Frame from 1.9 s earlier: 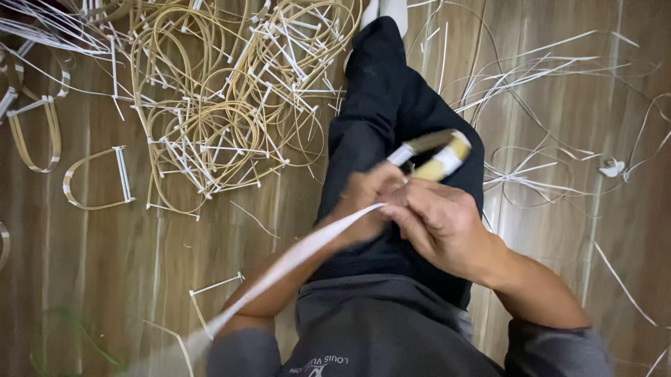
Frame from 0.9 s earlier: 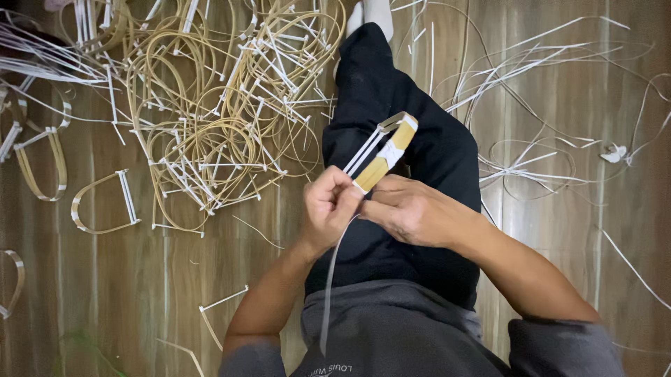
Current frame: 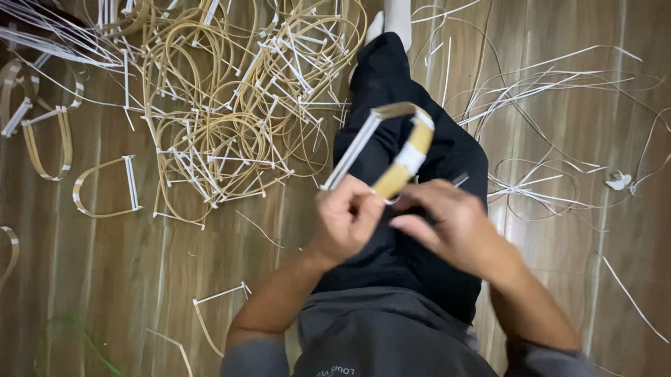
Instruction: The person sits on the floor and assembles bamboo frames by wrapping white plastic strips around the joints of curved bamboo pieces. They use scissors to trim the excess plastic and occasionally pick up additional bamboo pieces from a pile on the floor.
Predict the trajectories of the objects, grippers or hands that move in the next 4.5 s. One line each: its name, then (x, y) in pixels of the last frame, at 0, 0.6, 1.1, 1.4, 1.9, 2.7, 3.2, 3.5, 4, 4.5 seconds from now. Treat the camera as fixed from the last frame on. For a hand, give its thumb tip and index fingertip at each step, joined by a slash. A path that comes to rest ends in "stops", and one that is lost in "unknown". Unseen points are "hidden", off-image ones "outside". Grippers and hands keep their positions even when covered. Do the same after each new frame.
curved bamboo frame with white bindings: (383, 152) (377, 158) (441, 198) (356, 136) (347, 140) (347, 133) (386, 153) (375, 162) (445, 210) (365, 144)
white plastic wrapping strip: (404, 199) (380, 208) (386, 178) (350, 171) (325, 248) (364, 222) (395, 211) (401, 218) (382, 187) (331, 189)
left hand: (369, 194)/(362, 200) (353, 196)/(354, 205) (399, 215)/(409, 223) (376, 185)/(379, 178) (371, 187)/(366, 183) (321, 169)/(321, 185) (377, 202)/(358, 210) (369, 206)/(352, 212) (402, 227)/(411, 233) (381, 201)/(380, 199)
right hand: (403, 224)/(407, 197) (401, 219)/(395, 222) (383, 160)/(379, 158) (414, 190)/(416, 161) (389, 198)/(384, 193) (395, 217)/(390, 207) (394, 221)/(398, 199) (391, 213)/(389, 213) (377, 167)/(380, 164) (365, 209)/(366, 196)

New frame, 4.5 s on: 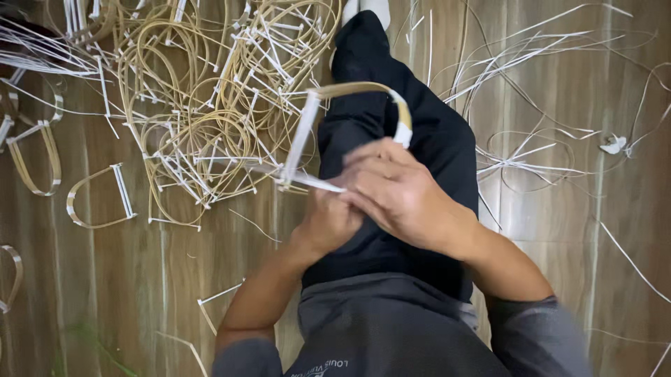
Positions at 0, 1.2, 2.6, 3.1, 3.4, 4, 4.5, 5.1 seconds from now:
curved bamboo frame with white bindings: (346, 131) (283, 126) (369, 147) (442, 214) (416, 188) (311, 122) (317, 157) (345, 155)
white plastic wrapping strip: (309, 181) (315, 252) (375, 199) (382, 203) (353, 185) (355, 189) (334, 187) (340, 189)
left hand: (368, 188)/(366, 187) (334, 168)/(330, 174) (351, 189)/(343, 201) (391, 231)/(392, 240) (373, 219)/(384, 227) (318, 171)/(327, 174) (285, 173)/(286, 190) (315, 196)/(313, 189)
right hand: (347, 199)/(346, 186) (345, 242)/(332, 230) (377, 212)/(380, 184) (371, 183)/(368, 185) (348, 171)/(345, 167) (366, 224)/(355, 211) (364, 210)/(354, 192) (340, 188)/(338, 189)

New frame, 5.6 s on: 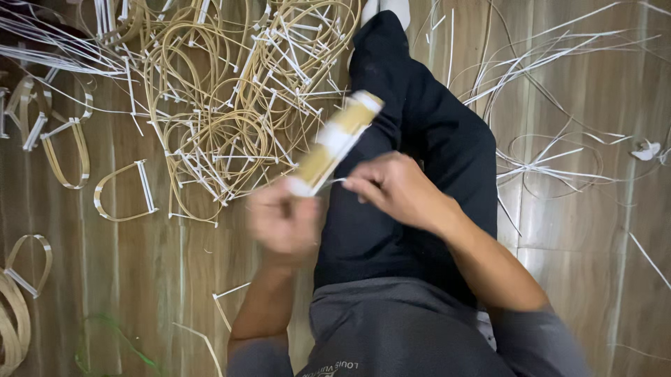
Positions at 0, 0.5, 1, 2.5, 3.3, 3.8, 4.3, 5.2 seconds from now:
curved bamboo frame with white bindings: (333, 145) (378, 220) (420, 261) (345, 287) (340, 294) (338, 293) (335, 282) (339, 288)
white plastic wrapping strip: (338, 181) (346, 217) (393, 196) (420, 265) (376, 230) (375, 225) (384, 218) (382, 237)
left hand: (303, 192)/(288, 186) (286, 189)/(291, 195) (375, 192)/(384, 197) (385, 221)/(388, 198) (383, 255)/(380, 249) (373, 234)/(368, 235) (385, 223)/(380, 220) (382, 215)/(374, 207)
right hand: (349, 189)/(353, 190) (425, 196)/(412, 188) (396, 182)/(390, 152) (393, 219)/(379, 201) (390, 217)/(376, 200) stops

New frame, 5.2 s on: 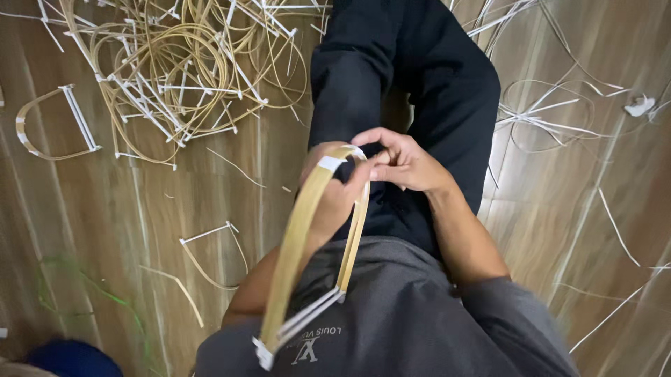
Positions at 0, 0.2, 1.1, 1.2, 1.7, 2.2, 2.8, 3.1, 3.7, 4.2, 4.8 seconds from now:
curved bamboo frame with white bindings: (312, 249) (320, 256) (333, 256) (333, 255) (330, 263) (326, 266) (321, 258) (327, 256) (324, 254) (305, 254) (305, 244)
white plastic wrapping strip: (363, 194) (361, 193) (365, 193) (364, 193) (320, 155) (346, 179) (344, 176) (350, 187) (336, 197) (296, 157) (242, 89)
left hand: (365, 170)/(356, 160) (361, 165)/(358, 156) (366, 176)/(355, 158) (367, 177)/(355, 159) (299, 144)/(295, 141) (336, 167)/(330, 158) (328, 189)/(330, 177) (340, 194)/(342, 176) (334, 191)/(329, 175) (287, 161)/(286, 153) (317, 183)/(326, 172)
right hand: (369, 175)/(358, 146) (370, 174)/(357, 146) (371, 175)/(357, 148) (370, 176)/(357, 150) (363, 181)/(350, 150) (352, 185)/(338, 146) (342, 181)/(329, 153) (346, 180)/(336, 153) (349, 182)/(335, 155) (338, 185)/(322, 151) (358, 173)/(355, 123)

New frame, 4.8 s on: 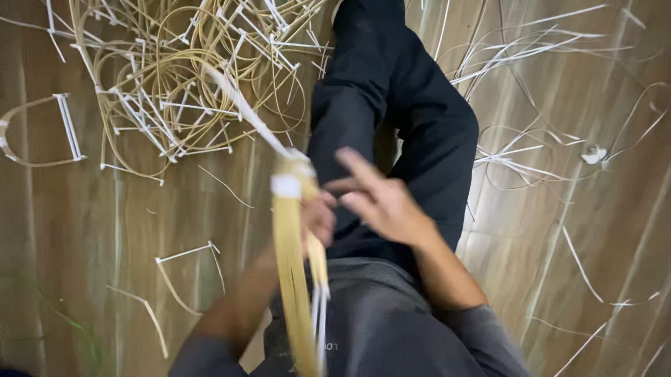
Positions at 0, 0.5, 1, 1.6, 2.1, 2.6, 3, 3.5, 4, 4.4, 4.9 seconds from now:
curved bamboo frame with white bindings: (299, 262) (218, 106) (293, 134) (296, 152) (295, 147) (278, 161) (256, 157) (243, 151) (230, 155) (224, 155) (243, 170)
white plastic wrapping strip: (250, 113) (291, 96) (336, 77) (281, 71) (267, 72) (235, 111) (297, 175) (291, 167) (298, 173) (298, 169) hidden
dark metal scissors: hidden hidden hidden hidden (467, 222) (470, 221) (482, 216) (349, 244) (298, 236) (297, 227) (324, 181)
left hand: (313, 203)/(322, 193) (233, 161)/(238, 155) (279, 177)/(283, 172) (269, 173)/(262, 156) (261, 173)/(257, 160) (237, 175)/(242, 186) (257, 178)/(239, 178) (267, 178)/(242, 169) (277, 187)/(245, 179) (271, 187)/(244, 181) (212, 170)/(207, 159)
right hand: (354, 194)/(354, 149) (461, 203)/(468, 195) (424, 227)/(431, 226) (423, 224)/(432, 231) (453, 222)/(457, 234) (450, 215)/(449, 233) (463, 216)/(464, 220) (338, 253)/(341, 250) (288, 259)/(295, 268) (299, 240)/(314, 263) (305, 197)/(308, 196)

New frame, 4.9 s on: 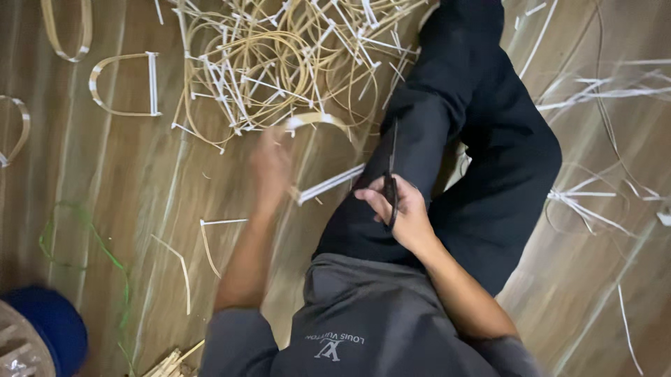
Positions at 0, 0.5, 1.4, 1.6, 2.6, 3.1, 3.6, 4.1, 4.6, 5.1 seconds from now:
curved bamboo frame with white bindings: (315, 155) (36, 65) hidden hidden hidden hidden hidden hidden hidden hidden
dark metal scissors: (391, 183) (432, 182) (583, 238) (572, 233) hidden hidden hidden hidden hidden hidden
bunch of curved bamboo pieces: hidden hidden hidden hidden hidden (274, 85) (279, 68) (265, 61) (258, 95) (337, 119)
left hand: (281, 149)/(280, 137) (172, 116)/(181, 123) (415, 366)/(438, 367) outside/(441, 375) (428, 316)/(451, 300) (306, 93)/(289, 79) (323, 53)/(299, 53) (299, 73)/(280, 65) (279, 147)/(274, 132) (351, 198)/(356, 188)
right hand: (369, 194)/(371, 194) (412, 191)/(412, 193) (560, 234)/(558, 237) (551, 232)/(548, 234) (490, 223)/(488, 216) (474, 237)/(474, 233) (491, 241)/(493, 242) (524, 214)/(525, 217) (597, 186)/(599, 180) (388, 149)/(401, 103)

